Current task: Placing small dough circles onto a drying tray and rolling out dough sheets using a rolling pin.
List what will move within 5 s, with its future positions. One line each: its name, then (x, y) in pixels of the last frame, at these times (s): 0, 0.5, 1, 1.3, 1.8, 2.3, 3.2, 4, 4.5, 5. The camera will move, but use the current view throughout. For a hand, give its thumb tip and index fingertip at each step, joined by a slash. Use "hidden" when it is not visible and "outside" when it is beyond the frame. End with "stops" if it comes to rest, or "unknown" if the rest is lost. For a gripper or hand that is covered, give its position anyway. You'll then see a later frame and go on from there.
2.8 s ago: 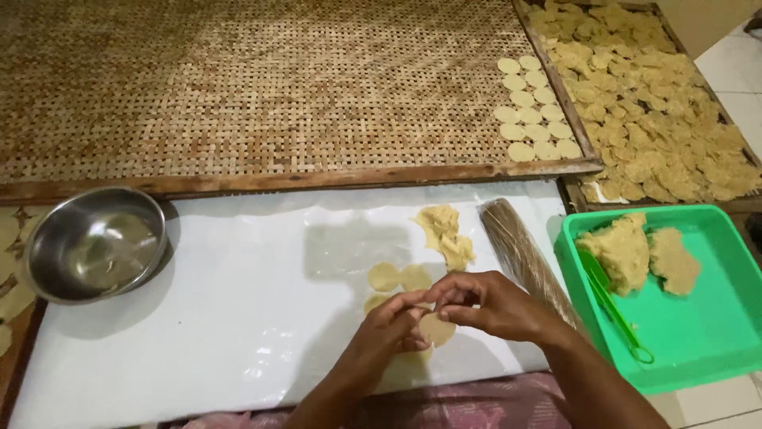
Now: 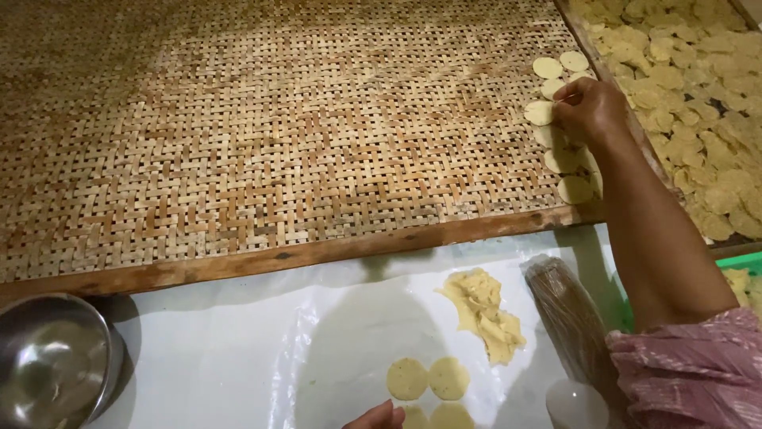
thin yellow dough circle: (451, 418) (451, 418) (451, 418) (451, 418) (451, 418) (451, 418) outside outside outside outside
right hand: (558, 115)/(558, 103) (554, 115)/(552, 113) (556, 111)/(557, 107) (568, 105)/(563, 98) (498, 344)/(515, 354) outside outside/(419, 424) outside/(461, 398) outside/(457, 405) outside/(445, 399)

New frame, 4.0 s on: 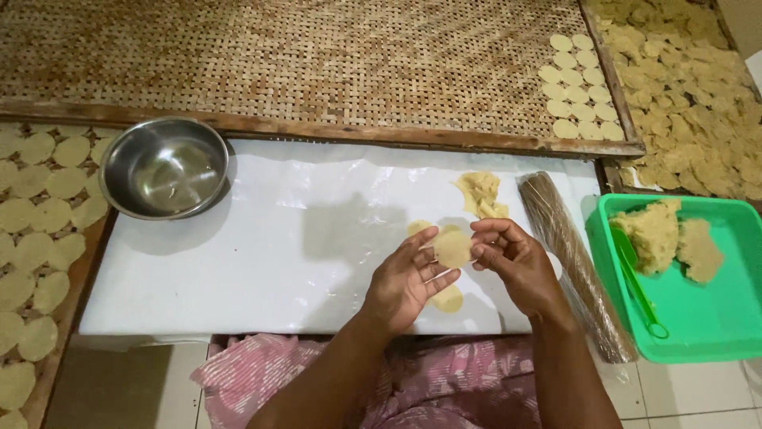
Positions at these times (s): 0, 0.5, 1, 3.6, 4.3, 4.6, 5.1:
thin yellow dough circle: (452, 248) (451, 247) (459, 245) (557, 57) stops
left hand: (415, 239)/(433, 230) (418, 238)/(432, 226) (425, 247)/(434, 234) (377, 290)/(378, 277) (391, 234)/(411, 247) (395, 245)/(410, 243) (400, 252)/(412, 244)
right hand: (477, 249)/(476, 226) (487, 240)/(474, 226) (474, 239)/(465, 225) (604, 57)/(588, 48) (516, 226)/(506, 232) (453, 261)/(461, 247) (471, 252)/(465, 232)

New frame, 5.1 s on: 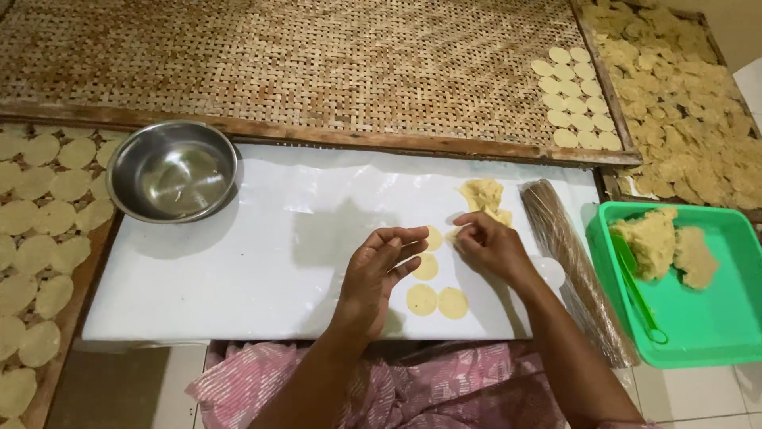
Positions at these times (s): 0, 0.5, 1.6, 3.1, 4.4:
thin yellow dough circle: (456, 237) (503, 199) (559, 54) (544, 56) (544, 56)
right hand: (465, 245)/(460, 226) (517, 195)/(516, 185) (571, 53)/(576, 50) (583, 73)/(583, 58) (423, 249)/(421, 232)

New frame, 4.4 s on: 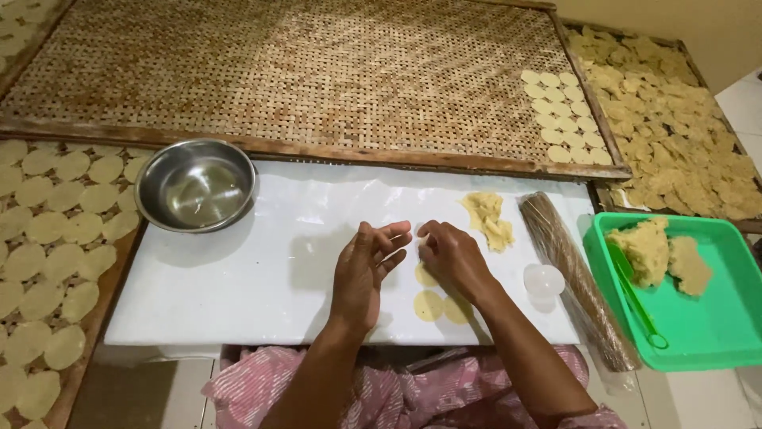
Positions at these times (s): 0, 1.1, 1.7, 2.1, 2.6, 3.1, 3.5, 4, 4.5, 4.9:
thin yellow dough circle: (425, 242) (437, 240) (504, 139) (533, 147) (536, 144) (538, 146) (536, 148) (538, 149) (524, 137) (536, 151)
left hand: (359, 220)/(385, 250) (373, 223)/(395, 241) (392, 227)/(413, 243) (388, 230)/(407, 246) unknown
right hand: (423, 254)/(421, 237) (444, 242)/(444, 237) (518, 134)/(522, 130) (544, 147)/(552, 142) (551, 149)/(553, 145) (557, 146)/(556, 145) (554, 149)/(554, 147) (549, 153)/(551, 145) (537, 134)/(540, 126) (550, 152)/(555, 146)

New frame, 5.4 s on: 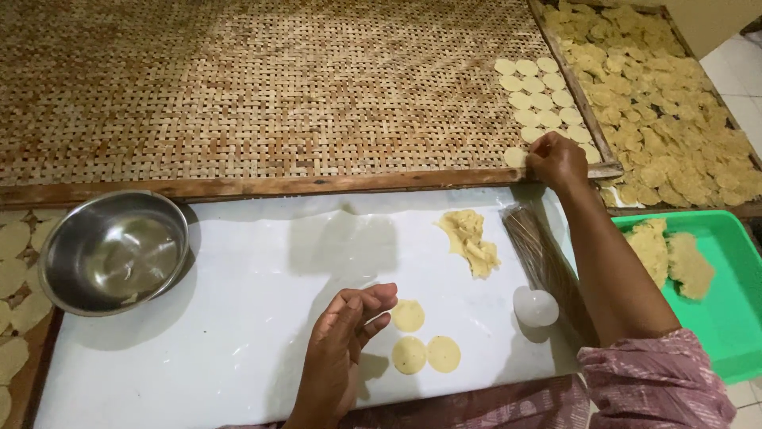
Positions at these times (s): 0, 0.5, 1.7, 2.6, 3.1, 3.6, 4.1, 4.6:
thin yellow dough circle: (407, 315) (407, 315) (400, 332) (490, 237) (494, 134) (509, 131) stops
left hand: (354, 299)/(377, 310) (351, 297)/(377, 311) (327, 305)/(355, 309) (330, 310)/(362, 309) (348, 286)/(370, 298) (349, 287)/(368, 294) (351, 290)/(367, 295) (359, 297)/(371, 297)
right hand: (531, 163)/(533, 156) (530, 160)/(527, 160) (404, 334)/(406, 315) (504, 230)/(499, 219) (508, 130)/(509, 124) (524, 130)/(527, 125) (525, 133)/(527, 131) (525, 133)/(520, 131)

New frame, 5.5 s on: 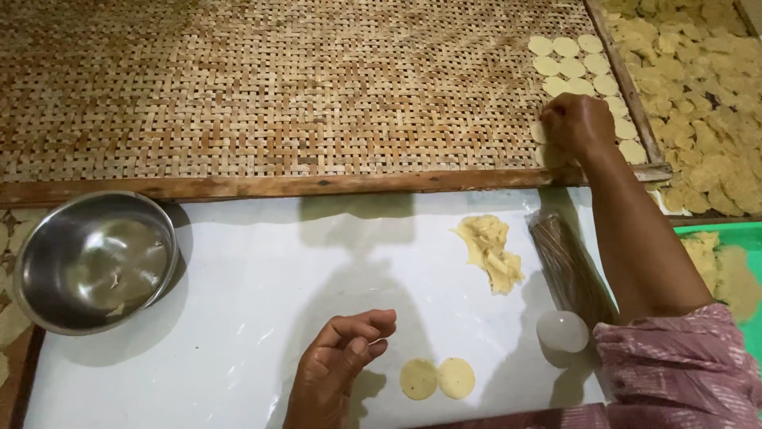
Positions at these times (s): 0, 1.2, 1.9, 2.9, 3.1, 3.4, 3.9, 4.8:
thin yellow dough circle: (456, 378) (456, 378) (442, 367) (446, 358) (432, 337) (419, 314) (486, 234) (533, 105)
left hand: (366, 344)/(373, 338) (348, 353)/(358, 341) (349, 356)/(359, 341) (418, 348)/(441, 326) (390, 339)/(413, 310) (372, 335)/(396, 303) (356, 349)/(389, 307) (365, 336)/(384, 309)
right hand: (547, 117)/(546, 115) (460, 342)/(458, 331) (448, 396)/(440, 365) (467, 354)/(453, 337) (479, 327)/(467, 300) (447, 337)/(452, 294) (506, 235)/(499, 206) (548, 109)/(551, 95)

